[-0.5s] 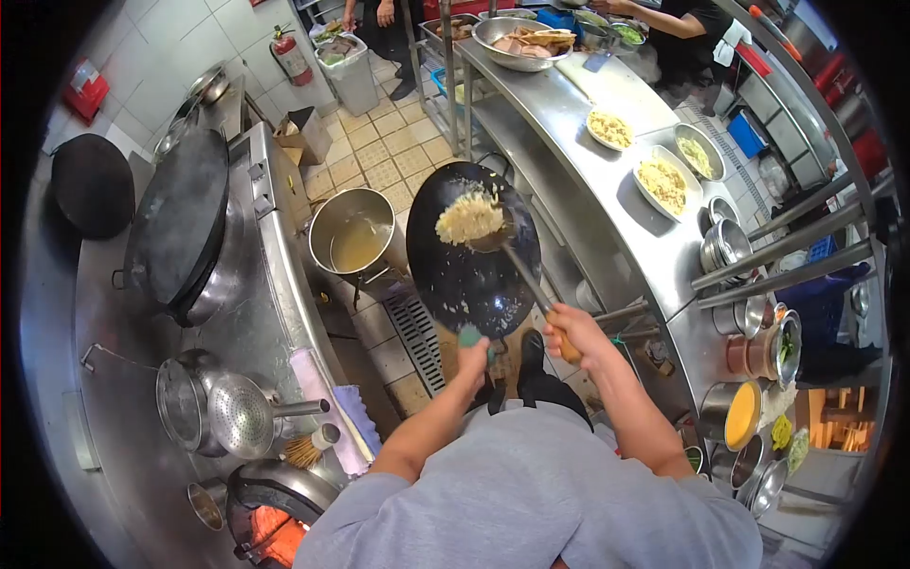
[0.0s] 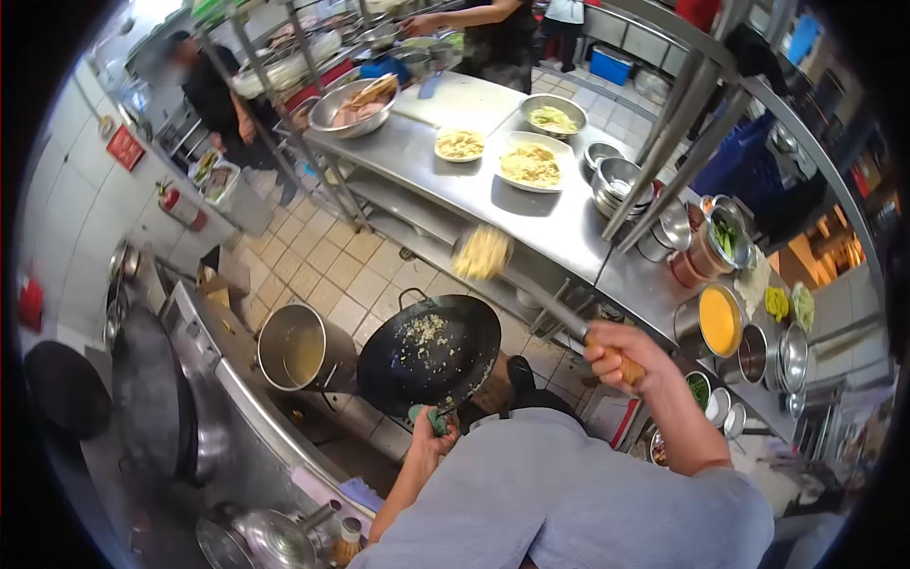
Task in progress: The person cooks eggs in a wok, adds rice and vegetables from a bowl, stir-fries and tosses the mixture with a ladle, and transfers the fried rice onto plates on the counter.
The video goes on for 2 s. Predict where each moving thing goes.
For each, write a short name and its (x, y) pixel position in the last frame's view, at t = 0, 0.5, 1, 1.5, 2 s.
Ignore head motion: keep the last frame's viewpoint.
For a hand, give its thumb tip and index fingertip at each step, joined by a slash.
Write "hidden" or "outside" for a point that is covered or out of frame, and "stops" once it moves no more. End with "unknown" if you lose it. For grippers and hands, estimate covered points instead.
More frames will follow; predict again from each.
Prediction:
black wok: (428, 354) (431, 340) (426, 352) (397, 315) (423, 349)
metal ladle with wooden handle: (547, 302) (579, 205) (521, 326) (502, 310) (490, 282)
left hand: (434, 404)/(443, 407) (437, 388)/(441, 392) (445, 412)/(450, 418) (448, 388)/(448, 387) (431, 389)/(435, 394)
right hand: (598, 334)/(583, 331) (585, 285)/(597, 261) (574, 397)/(587, 395) (551, 365)/(542, 356) (572, 326)/(537, 329)

